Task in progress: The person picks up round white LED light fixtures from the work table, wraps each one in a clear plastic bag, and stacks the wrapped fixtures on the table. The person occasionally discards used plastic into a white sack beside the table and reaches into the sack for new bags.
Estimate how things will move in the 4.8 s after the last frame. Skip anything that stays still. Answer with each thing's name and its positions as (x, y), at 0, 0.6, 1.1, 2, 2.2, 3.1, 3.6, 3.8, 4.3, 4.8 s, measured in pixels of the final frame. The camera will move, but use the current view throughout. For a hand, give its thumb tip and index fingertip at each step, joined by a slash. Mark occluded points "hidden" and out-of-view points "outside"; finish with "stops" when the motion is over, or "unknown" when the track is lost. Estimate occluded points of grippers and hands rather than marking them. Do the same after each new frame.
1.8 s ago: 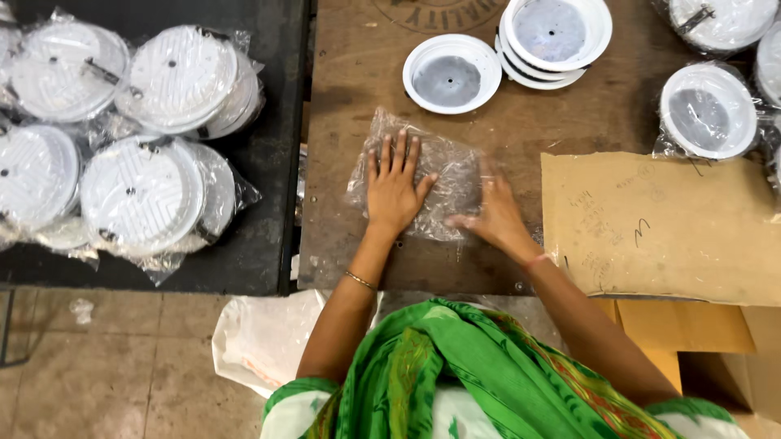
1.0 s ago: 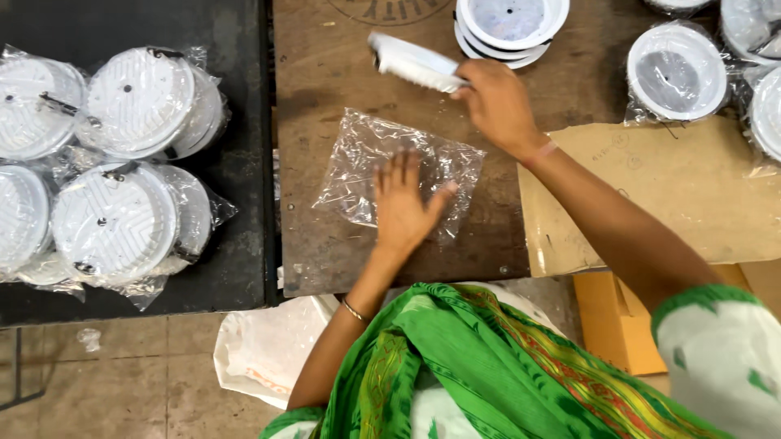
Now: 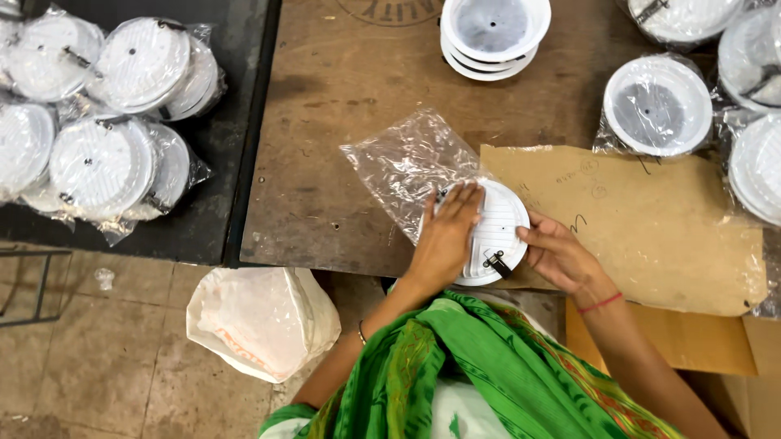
round white LED light fixture: (478, 232) (448, 189) (443, 184) (453, 186) (458, 183) (491, 244) (491, 243) (493, 245) (493, 250) (504, 252)
clear plastic bag: (415, 171) (453, 187) (449, 184) (465, 199) (473, 192) (501, 224) (498, 225) (500, 229) (497, 238) (505, 246)
left hand: (469, 220)/(478, 191) (512, 243)/(527, 217) (498, 248)/(511, 220) (460, 259)/(486, 207) (468, 226)/(491, 217) (477, 175)/(473, 148) (486, 174)/(486, 169) (491, 176)/(491, 170) (481, 200)/(476, 170) (498, 225)/(512, 202)
right hand: (526, 227)/(515, 215) (512, 191)/(499, 184) (481, 192)/(490, 170) (539, 257)/(540, 238) (569, 254)/(569, 240) (523, 212)/(505, 195) (513, 216)/(496, 200) (508, 221)/(496, 204) (506, 219)/(504, 214) (515, 225)/(504, 203)

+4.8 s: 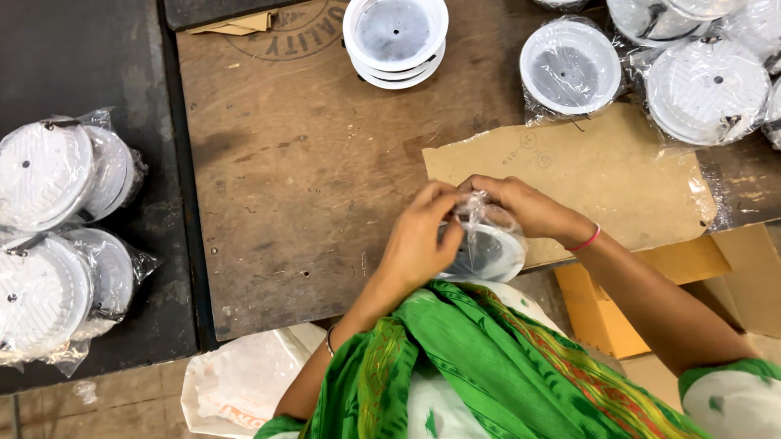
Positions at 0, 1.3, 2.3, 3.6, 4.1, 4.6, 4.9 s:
round white LED light fixture: (473, 250) (464, 247) (460, 248) (548, 179) (560, 86) (564, 71) (561, 63)
clear plastic bag: (473, 241) (464, 243) (460, 245) (541, 174) (557, 88) (561, 76) (559, 65)
left hand: (460, 225)/(465, 198) (444, 214)/(462, 208) (448, 212)/(446, 199) (550, 185)/(590, 174) (515, 77)/(497, 66) (531, 53)/(520, 34) (528, 50)/(512, 32)
right hand: (476, 216)/(460, 199) (473, 203)/(462, 197) (468, 229)/(462, 212) (557, 169)/(525, 171) (583, 111)/(609, 83) (565, 105)/(605, 85) (565, 93)/(603, 73)

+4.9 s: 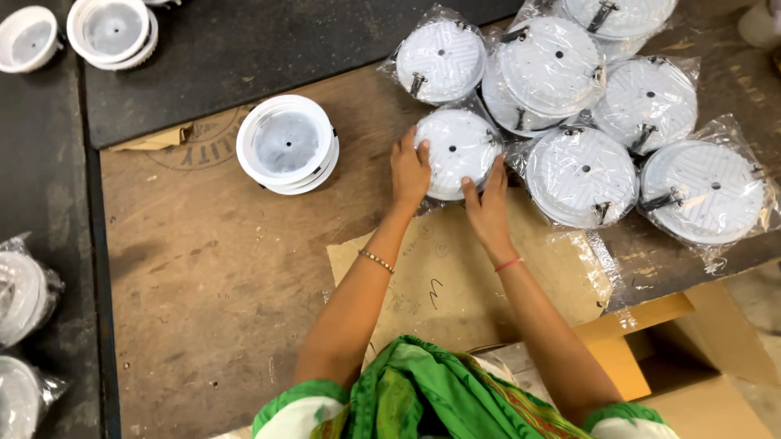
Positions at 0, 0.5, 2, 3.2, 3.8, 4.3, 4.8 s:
clear plastic bag: hidden hidden hidden outside (290, 360) (222, 304) (215, 299)
left hand: (428, 139)/(414, 123) (432, 151)/(395, 123) outside outside (254, 355)/(251, 341) (208, 307)/(188, 306) (274, 349)/(259, 331)
right hand: (465, 178)/(501, 154) (484, 183)/(513, 155) (234, 390)/(202, 371) (178, 436)/(164, 415) (296, 304)/(301, 293) (270, 326)/(249, 300) (299, 320)/(280, 290)

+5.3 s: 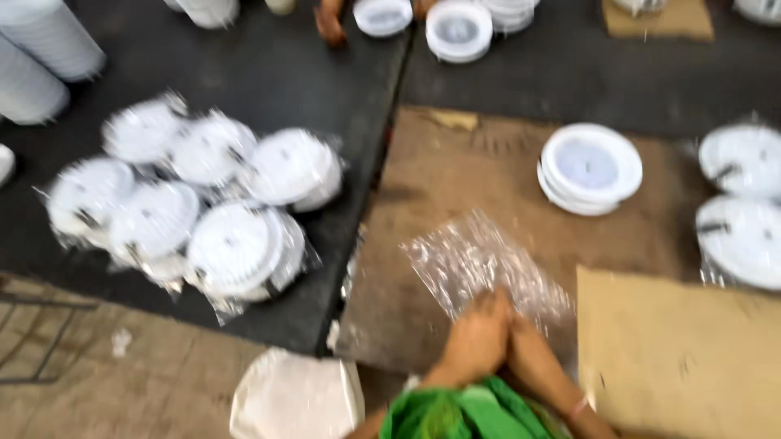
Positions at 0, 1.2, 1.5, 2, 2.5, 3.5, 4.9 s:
round white LED light fixture: (592, 162) (592, 162) (595, 165) (594, 163) (585, 280) (547, 322) (558, 337)
clear plastic bag: (482, 271) (439, 254) (443, 254) (435, 244) (442, 245) (462, 300) (464, 302)
left hand: (504, 324)/(501, 289) (460, 254)/(433, 226) (513, 298)/(479, 245) (487, 283)/(479, 240) (486, 258)/(477, 232) (573, 307)/(560, 275) (569, 299)/(571, 289)
right hand: (495, 334)/(489, 313) (507, 291)/(511, 265) (586, 216)/(592, 198) (593, 197)/(593, 187) (647, 274)/(635, 270) (602, 315)/(585, 315) (607, 330)/(596, 326)

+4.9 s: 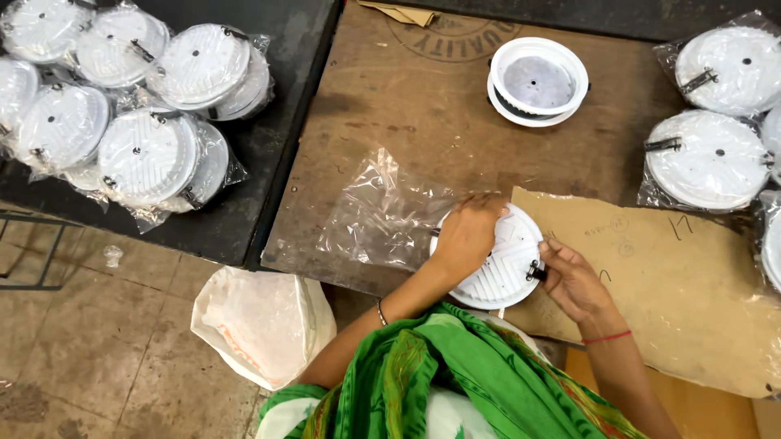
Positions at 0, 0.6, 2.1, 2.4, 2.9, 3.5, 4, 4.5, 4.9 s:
round white LED light fixture: (488, 254) (483, 224) (492, 203) (510, 184) (467, 211) (451, 203) (459, 207) (482, 271) (497, 275)
clear plastic bag: (393, 217) (454, 148) (484, 141) (495, 130) (453, 199) (458, 209) (466, 179) (492, 246) (503, 257)
left hand: (496, 216)/(502, 206) (499, 228)/(513, 216) (442, 215)/(458, 198) (447, 221)/(471, 206) (508, 255)/(530, 241) (461, 259)/(483, 215) (446, 187)/(447, 177) (463, 210)/(472, 209) (472, 200)/(482, 199)
right hand: (540, 248)/(530, 244) (534, 243)/(529, 239) (536, 232)/(539, 227) (551, 219)/(553, 211) (521, 225)/(512, 211) (499, 213)/(494, 202) (613, 191)/(603, 182) (514, 234)/(498, 221) (517, 243)/(502, 226)

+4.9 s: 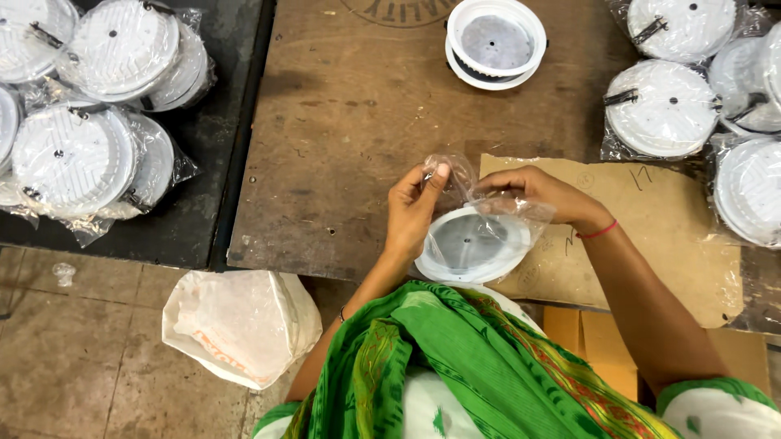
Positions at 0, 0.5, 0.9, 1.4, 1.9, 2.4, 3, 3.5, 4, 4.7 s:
round white LED light fixture: (473, 244) (474, 252) (482, 250) (475, 255) (477, 255) (486, 221) (479, 218) (487, 253) (633, 226) (672, 221)
clear plastic bag: (478, 226) (476, 234) (487, 238) (481, 247) (478, 246) (486, 218) (480, 213) (487, 246) (628, 227) (672, 219)
left hand: (442, 170)/(452, 169) (453, 192)/(444, 182) (476, 224)/(481, 195) (498, 220)/(494, 198) (471, 207)/(477, 192) (472, 213)/(481, 201) (459, 195)/(463, 188) (471, 206)/(465, 196) (418, 207)/(411, 192) (411, 256)/(408, 244)
right hand: (490, 210)/(474, 194) (485, 214)/(476, 201) (489, 216)/(475, 191) (493, 223)/(478, 194) (495, 210)/(479, 193) (493, 195)/(480, 182) (480, 177)/(462, 154) (489, 217)/(487, 199) (680, 235)/(692, 229) (503, 220)/(494, 207)

